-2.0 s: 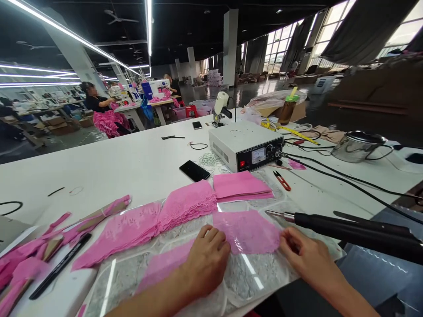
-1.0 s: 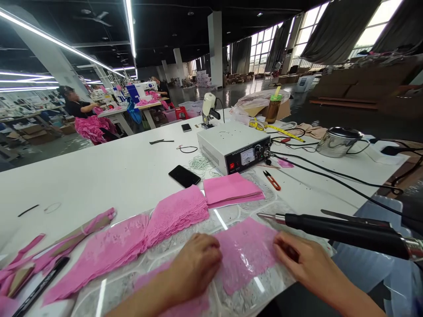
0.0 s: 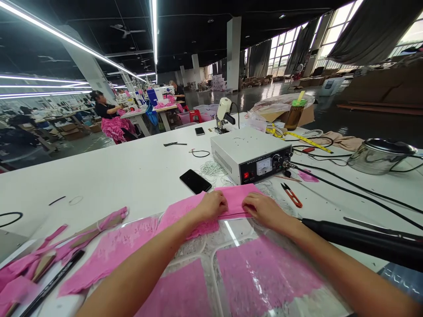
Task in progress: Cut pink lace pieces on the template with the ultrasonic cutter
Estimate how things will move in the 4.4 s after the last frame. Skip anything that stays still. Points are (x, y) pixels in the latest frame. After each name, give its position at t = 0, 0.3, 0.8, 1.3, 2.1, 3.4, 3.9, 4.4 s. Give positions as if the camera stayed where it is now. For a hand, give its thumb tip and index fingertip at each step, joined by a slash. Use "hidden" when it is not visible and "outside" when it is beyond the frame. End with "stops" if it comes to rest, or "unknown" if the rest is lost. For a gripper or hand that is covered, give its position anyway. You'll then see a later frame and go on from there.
pink mesh fabric piece: hidden hidden hidden hidden (259, 257) (271, 268) stops
left hand: (233, 208)/(232, 201) (232, 205)/(231, 200) (231, 203)/(230, 198) (232, 202)/(231, 196) (243, 280)/(244, 295) unknown
right hand: (247, 205)/(243, 211) (241, 207)/(239, 209) (235, 207)/(233, 209) (237, 201)/(237, 207) (288, 265)/(278, 271) (322, 270)/(316, 271) (324, 271)/(317, 271) (326, 272)/(318, 273)

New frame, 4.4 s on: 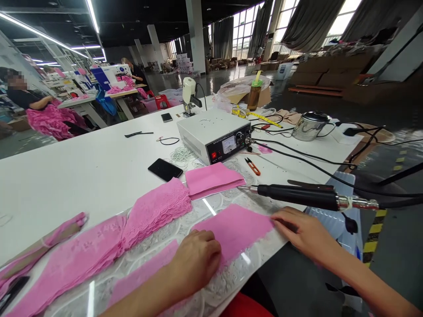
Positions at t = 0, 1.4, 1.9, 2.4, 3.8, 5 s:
pink mesh fabric piece: (235, 231) (231, 229) (232, 230) (232, 230) (232, 230) (226, 235)
left hand: (213, 254)/(216, 264) (213, 251)/(217, 259) (213, 251)/(217, 259) (214, 251)/(218, 259) (217, 245)/(220, 253) (213, 245)/(217, 255)
right hand: (275, 221)/(270, 223) (260, 213)/(263, 221) (261, 214)/(263, 219) (262, 215)/(263, 221) (260, 219)/(261, 225) (236, 235)/(233, 240)

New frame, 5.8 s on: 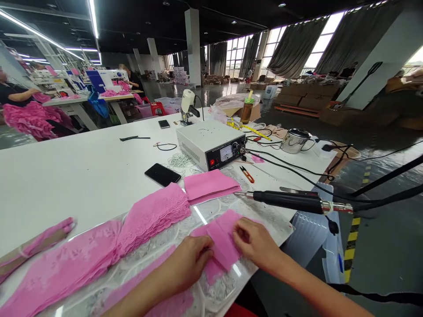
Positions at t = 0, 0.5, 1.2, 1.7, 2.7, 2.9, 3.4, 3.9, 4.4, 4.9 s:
black ultrasonic cutter handpiece: (288, 201) (288, 201) (288, 201) (288, 201) (288, 201) (288, 201) (288, 201) (288, 201) (287, 200) (313, 200)
pink mesh fabric piece: (223, 240) (228, 240) (158, 305) (163, 303) (166, 309) stops
left hand: (211, 251)/(205, 262) (209, 244)/(208, 252) outside outside outside outside outside (177, 269)/(199, 253) (211, 265)/(222, 245) (238, 251)/(250, 236)
right hand: (236, 231)/(238, 239) (241, 249)/(239, 239) (189, 270)/(183, 280) (197, 283)/(193, 298) (191, 308)/outside (190, 312)/outside (200, 283)/(191, 292) (274, 210)/(272, 204) (280, 193)/(285, 184) (298, 186)/(299, 183)

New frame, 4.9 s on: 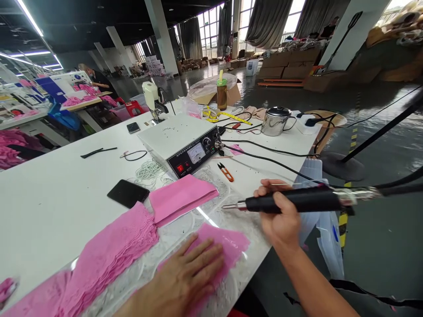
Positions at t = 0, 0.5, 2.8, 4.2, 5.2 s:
black ultrasonic cutter handpiece: (294, 202) (354, 234) hidden (240, 310) outside
left hand: (212, 285)/(226, 260) (227, 270)/(239, 247) outside/(189, 310) outside outside
right hand: (273, 192)/(274, 185) (331, 227)/(318, 215) unknown

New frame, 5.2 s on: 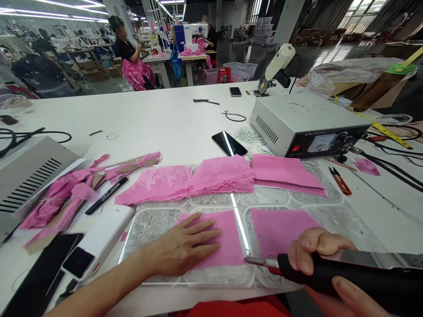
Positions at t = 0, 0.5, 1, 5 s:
black ultrasonic cutter handpiece: (370, 283) (363, 277) (354, 275) hidden
left hand: (204, 254)/(219, 248) (202, 253)/(215, 248) (205, 262)/(220, 253) (143, 259)/(163, 258)

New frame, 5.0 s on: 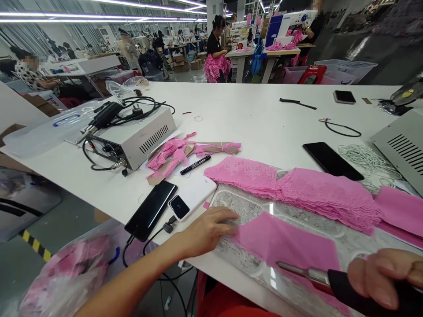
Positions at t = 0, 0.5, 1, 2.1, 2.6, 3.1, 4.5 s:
black ultrasonic cutter handpiece: hidden (329, 263) (310, 249) hidden hidden hidden outside
left hand: (220, 227)/(239, 236) (221, 226)/(237, 239) (223, 227)/(237, 239) (307, 271)/(326, 277) (334, 258)/(341, 259) (319, 260)/(335, 256) (316, 265)/(335, 250)

